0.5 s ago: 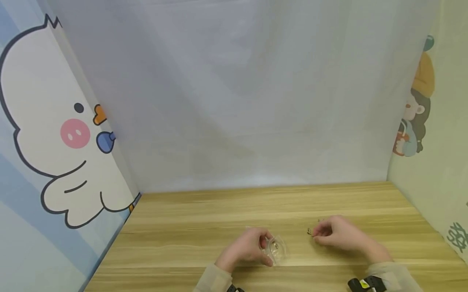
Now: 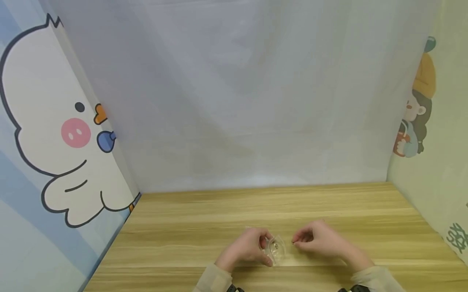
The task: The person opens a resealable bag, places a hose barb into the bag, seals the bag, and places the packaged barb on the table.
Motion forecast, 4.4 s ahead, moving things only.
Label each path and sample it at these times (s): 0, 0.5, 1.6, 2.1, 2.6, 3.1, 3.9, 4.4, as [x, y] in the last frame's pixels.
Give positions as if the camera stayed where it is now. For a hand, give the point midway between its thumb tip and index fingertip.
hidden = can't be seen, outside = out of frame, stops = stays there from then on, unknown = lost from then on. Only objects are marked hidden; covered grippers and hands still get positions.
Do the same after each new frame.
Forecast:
small dark metal hook: [293, 243] [279, 248] [277, 257] stops
right hand: [287, 239] [274, 243] unknown

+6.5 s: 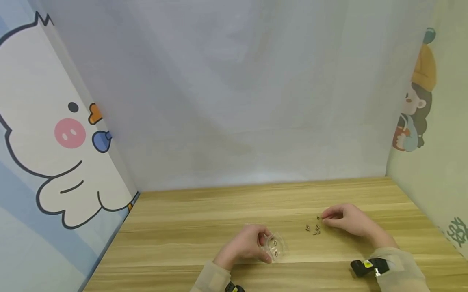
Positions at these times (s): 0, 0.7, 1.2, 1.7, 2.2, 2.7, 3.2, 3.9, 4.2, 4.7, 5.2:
small dark metal hook: [322, 219] [300, 230] [284, 241] [278, 243] [275, 243] [275, 243] [276, 243] [276, 251] stops
right hand: [313, 216] [294, 226] [279, 236] [273, 239] [270, 239] [272, 238] [273, 237] [286, 223] [300, 214] [312, 211] [312, 213]

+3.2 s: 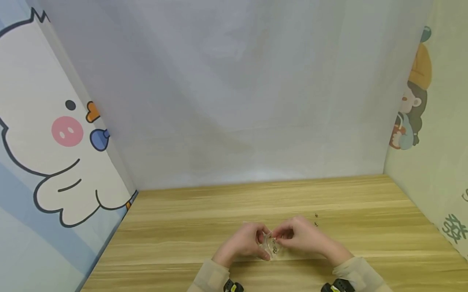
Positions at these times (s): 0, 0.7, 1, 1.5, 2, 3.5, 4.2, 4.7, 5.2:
right hand: [271, 234] [284, 220] [297, 212] [310, 208] [310, 210] stops

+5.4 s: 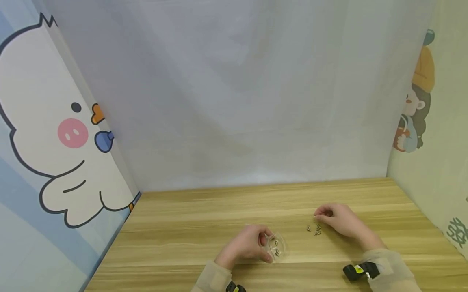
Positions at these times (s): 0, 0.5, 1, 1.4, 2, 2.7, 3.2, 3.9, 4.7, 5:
small dark metal hook: [315, 217] [305, 219] [294, 228] [289, 234] [282, 242] [274, 241] stops
right hand: [307, 213] [297, 215] [287, 224] [284, 230] [277, 237] [269, 237] [270, 236] [274, 232] [304, 220] [311, 219]

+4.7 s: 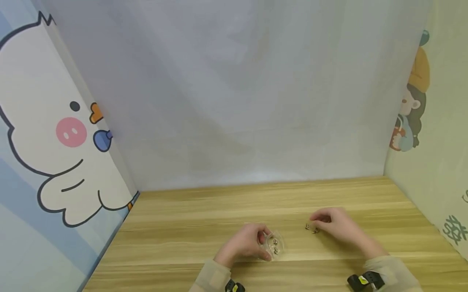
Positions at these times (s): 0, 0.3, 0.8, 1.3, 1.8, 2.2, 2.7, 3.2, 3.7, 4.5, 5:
small dark metal hook: [316, 225] [316, 225] [316, 225] [317, 225] [318, 225] [319, 226] [321, 226] [320, 225] [306, 228] [279, 242] [274, 239]
right hand: [302, 218] [309, 217] [308, 220] [308, 221] [309, 221] [312, 223] [313, 223] [311, 222] [298, 225] [274, 236] [268, 236]

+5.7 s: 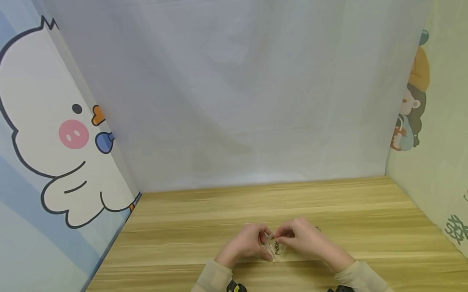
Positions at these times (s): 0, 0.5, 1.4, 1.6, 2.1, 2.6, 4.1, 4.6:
right hand: [270, 234] [271, 234] [283, 230] [289, 229] [306, 222] [312, 227] stops

